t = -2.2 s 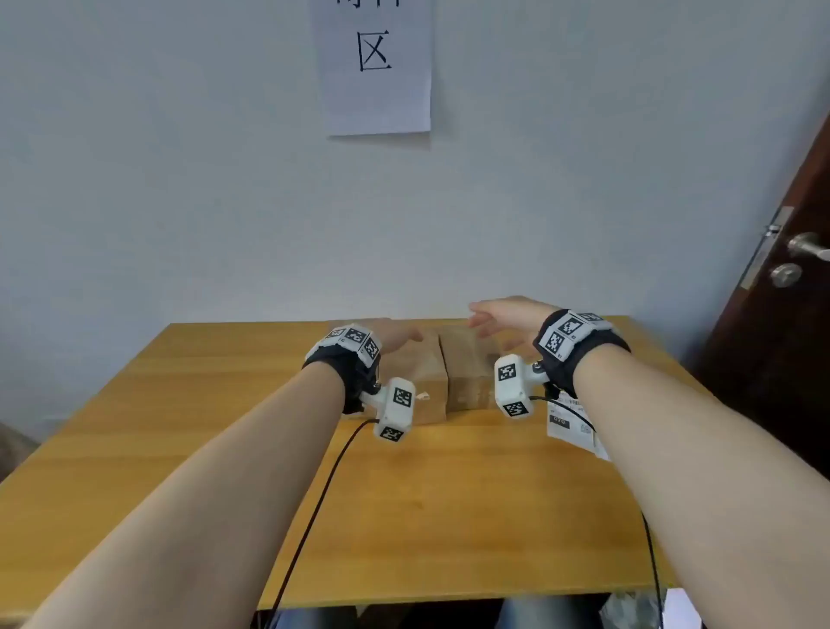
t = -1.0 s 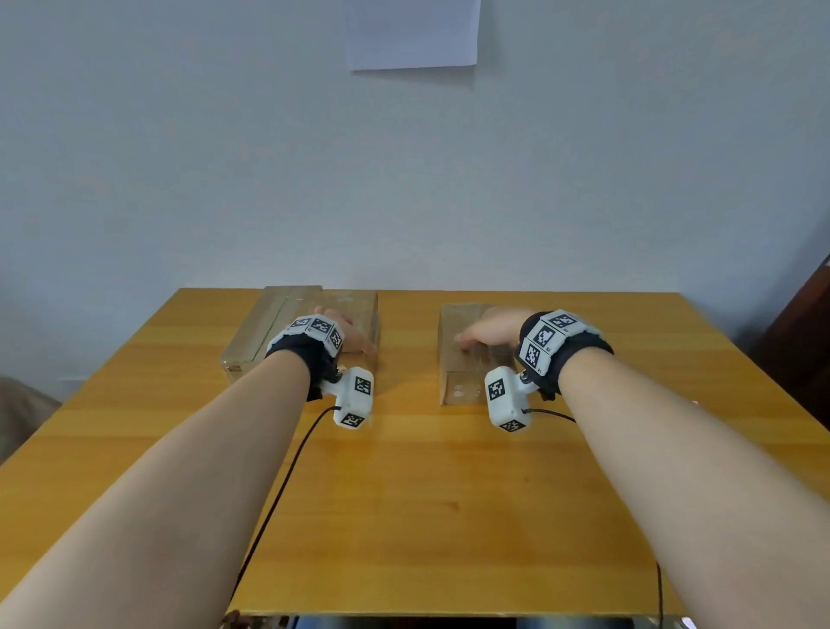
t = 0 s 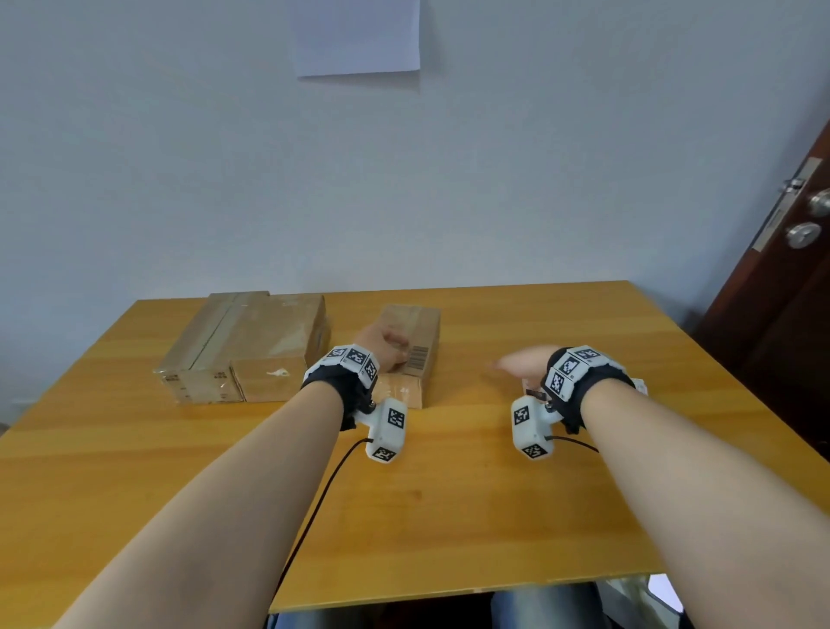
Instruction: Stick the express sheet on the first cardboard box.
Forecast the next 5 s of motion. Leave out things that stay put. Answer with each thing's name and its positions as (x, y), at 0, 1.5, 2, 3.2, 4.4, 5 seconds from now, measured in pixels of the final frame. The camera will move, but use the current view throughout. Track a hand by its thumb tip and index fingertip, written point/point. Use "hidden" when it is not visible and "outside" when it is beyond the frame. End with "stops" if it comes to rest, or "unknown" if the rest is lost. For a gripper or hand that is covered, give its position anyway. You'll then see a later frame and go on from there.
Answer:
small cardboard box: (410, 354) (392, 370) (399, 401) stops
printed express label: hidden (472, 388) (444, 301) (400, 291) (388, 302) (389, 288)
left hand: (403, 357)/(406, 345) (392, 375)/(380, 368) (400, 390)/(385, 377) (384, 275)/(403, 276) (381, 282)/(387, 287) (371, 274)/(377, 285)
right hand: (489, 358)/(514, 365) (476, 374)/(488, 369) (446, 283)/(449, 284) (397, 266)/(398, 281) (397, 275)/(395, 285) (420, 266)/(416, 274)

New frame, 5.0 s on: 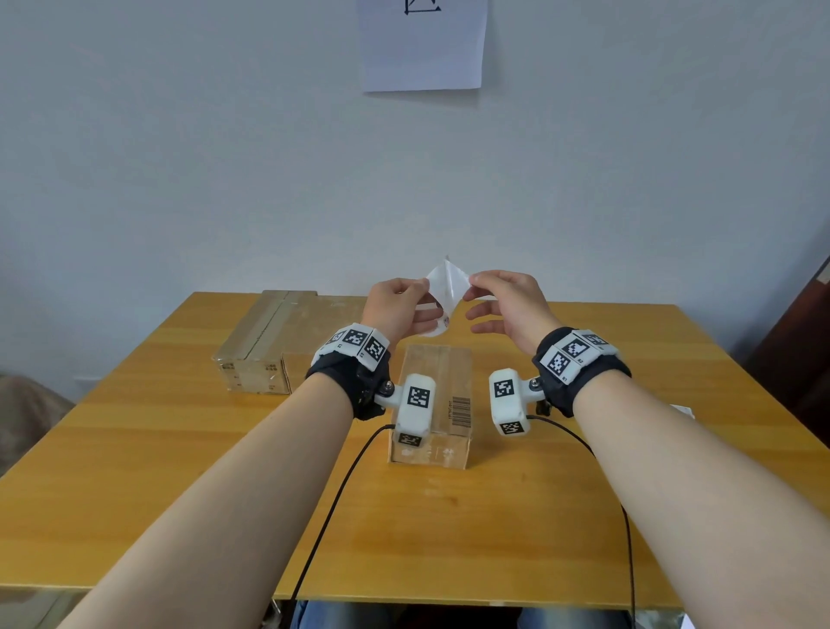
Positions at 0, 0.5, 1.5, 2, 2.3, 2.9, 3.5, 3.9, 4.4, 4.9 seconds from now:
printed express label: (441, 296) (441, 293) (419, 281) (415, 278) (418, 281) (425, 295) (433, 307) (438, 314) (438, 337) (444, 308)
translucent label backing paper: (456, 285) (462, 290) (473, 285) (489, 288) (495, 299) (540, 327) (530, 353) (517, 359) stops
left hand: (424, 281)/(427, 292) (416, 283)/(421, 291) (391, 284)/(400, 291) (379, 288)/(388, 289) (382, 288)/(394, 289) (399, 295)/(412, 297) (414, 299)/(422, 304) (426, 301)/(429, 310) (446, 303)/(443, 316) (417, 325)/(420, 316)
right hand: (472, 277)/(467, 284) (484, 277)/(479, 283) (507, 285)/(504, 287) (526, 298)/(522, 297) (536, 303)/(528, 306) (568, 334)/(563, 327) (556, 330)/(551, 329) (451, 303)/(447, 302) (430, 327)/(437, 308) (464, 293)/(463, 292)

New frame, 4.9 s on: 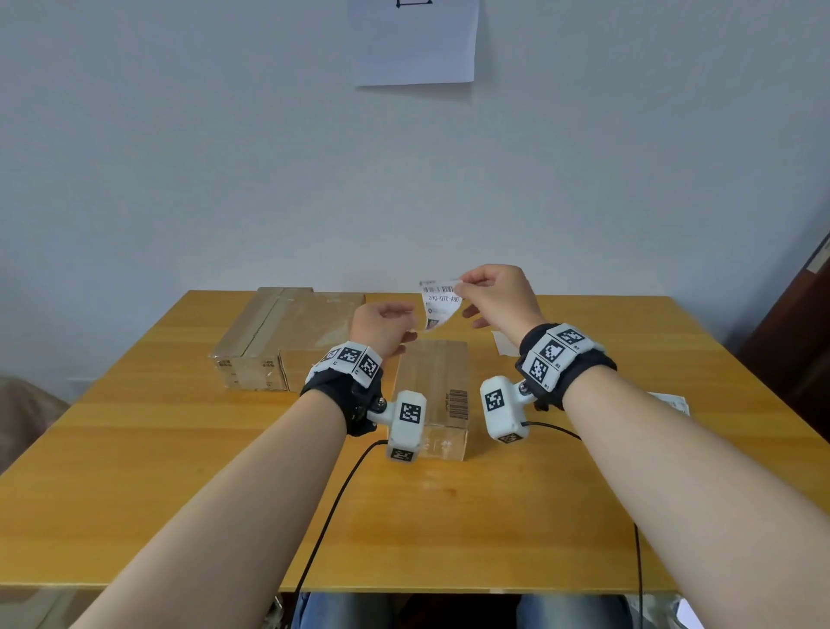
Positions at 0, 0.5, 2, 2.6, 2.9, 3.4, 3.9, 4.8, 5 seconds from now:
printed express label: (440, 301) (435, 328) (434, 368) (433, 371) (434, 371) (435, 373) (434, 374) (439, 379) (442, 389)
left hand: (413, 319)/(416, 310) (417, 365)/(413, 359) (413, 390)/(384, 399) (414, 390)/(384, 397) (415, 392)/(387, 398) (417, 392)/(386, 402) (420, 392)/(390, 405) (425, 383)/(397, 376) (432, 392)/(406, 376)
right hand: (460, 286)/(459, 285) (464, 298)/(464, 299) (450, 347)/(461, 346) (450, 350)/(462, 352) (449, 351)/(464, 352) (451, 351)/(464, 354) (449, 352)/(462, 356) (457, 368)/(473, 354) (460, 379)/(477, 360)

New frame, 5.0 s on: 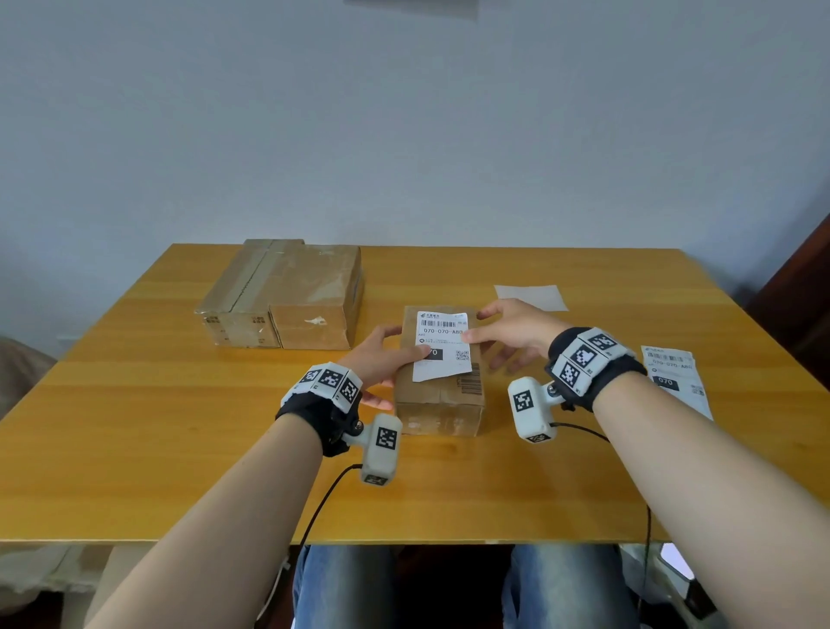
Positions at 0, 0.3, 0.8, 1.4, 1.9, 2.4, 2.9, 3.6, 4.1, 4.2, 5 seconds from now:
small cardboard box: (440, 381) (441, 384) (442, 386) (438, 384) (434, 374) (435, 362) (440, 360) (442, 394) (464, 357) (462, 357) (450, 378)
printed express label: (442, 345) (445, 349) (441, 362) (443, 364) (446, 358) (449, 354) (448, 353) (451, 365) (464, 331) (463, 331) (439, 346)
left hand: (432, 348)/(405, 332) (434, 352)/(410, 346) (433, 350)/(419, 371) (436, 354)/(416, 373) (430, 361)/(415, 375) (430, 362)/(412, 374) (431, 358)/(407, 370) (426, 348)/(404, 374) (380, 308)/(385, 332) (391, 315)/(397, 336) (436, 357)/(414, 333)
right hand: (461, 334)/(479, 314) (448, 296)/(459, 282) (411, 309)/(430, 305) (424, 309)/(447, 321) (421, 299)/(459, 333) (426, 286)/(458, 316) (437, 267)/(447, 307) (435, 339)/(433, 303) (487, 311)/(524, 305) (489, 314)/(528, 319) (444, 305)/(455, 301)

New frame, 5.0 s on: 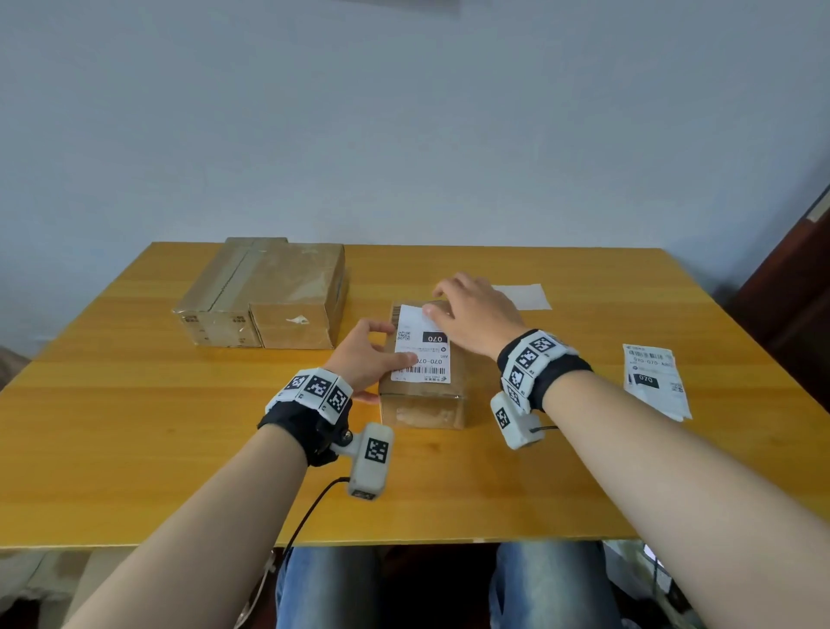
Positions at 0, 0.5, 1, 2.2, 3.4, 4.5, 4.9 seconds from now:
small cardboard box: (424, 376) (427, 387) (428, 386) (429, 377) (421, 397) (434, 365) (428, 370)
printed express label: (421, 345) (423, 362) (426, 361) (429, 353) (426, 371) (436, 333) (428, 341)
left hand: (418, 356)/(396, 332) (420, 360)/(392, 354) (420, 366)/(394, 362) (420, 369)/(395, 364) (400, 357)/(391, 398) (388, 308)/(397, 309) (424, 296)/(416, 286)
right hand: (426, 304)/(438, 300) (389, 322)/(414, 308) (398, 306)/(427, 306) (413, 274)/(442, 304) (417, 316)/(421, 307) (445, 339)/(465, 336) (434, 345)/(451, 346)

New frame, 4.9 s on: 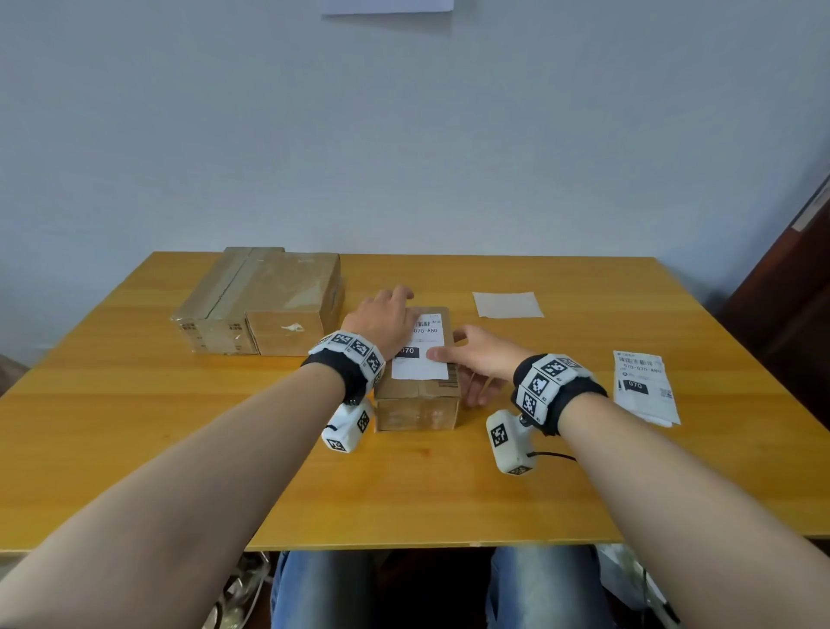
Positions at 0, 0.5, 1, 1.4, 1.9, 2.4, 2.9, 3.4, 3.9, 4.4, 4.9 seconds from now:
small cardboard box: (419, 376) (418, 379) (418, 380) (418, 381) (418, 379) (417, 378) (418, 377) (436, 380) (421, 373) (414, 388) (417, 391)
printed express label: (420, 348) (424, 352) (423, 352) (421, 351) (419, 351) (419, 349) (419, 348) (448, 349) (420, 352) (411, 364) (415, 371)
left hand: (416, 303)/(408, 294) (432, 324)/(431, 311) (416, 328)/(422, 310) (411, 296)/(401, 302) (412, 275)/(395, 283) (401, 280)/(399, 302) (413, 315)/(391, 334) (436, 393)/(446, 344) (381, 323)/(406, 339) (397, 319)/(406, 302) (433, 313)/(408, 315)
right hand: (425, 351)/(442, 352) (424, 355)/(446, 372) (421, 360)/(445, 370) (423, 362)/(443, 367) (423, 363)/(436, 368) (423, 360)/(441, 371) (422, 354)/(445, 360) (454, 311)/(459, 300) (436, 362)/(457, 341) (426, 388)/(441, 387) (422, 389)/(443, 389)

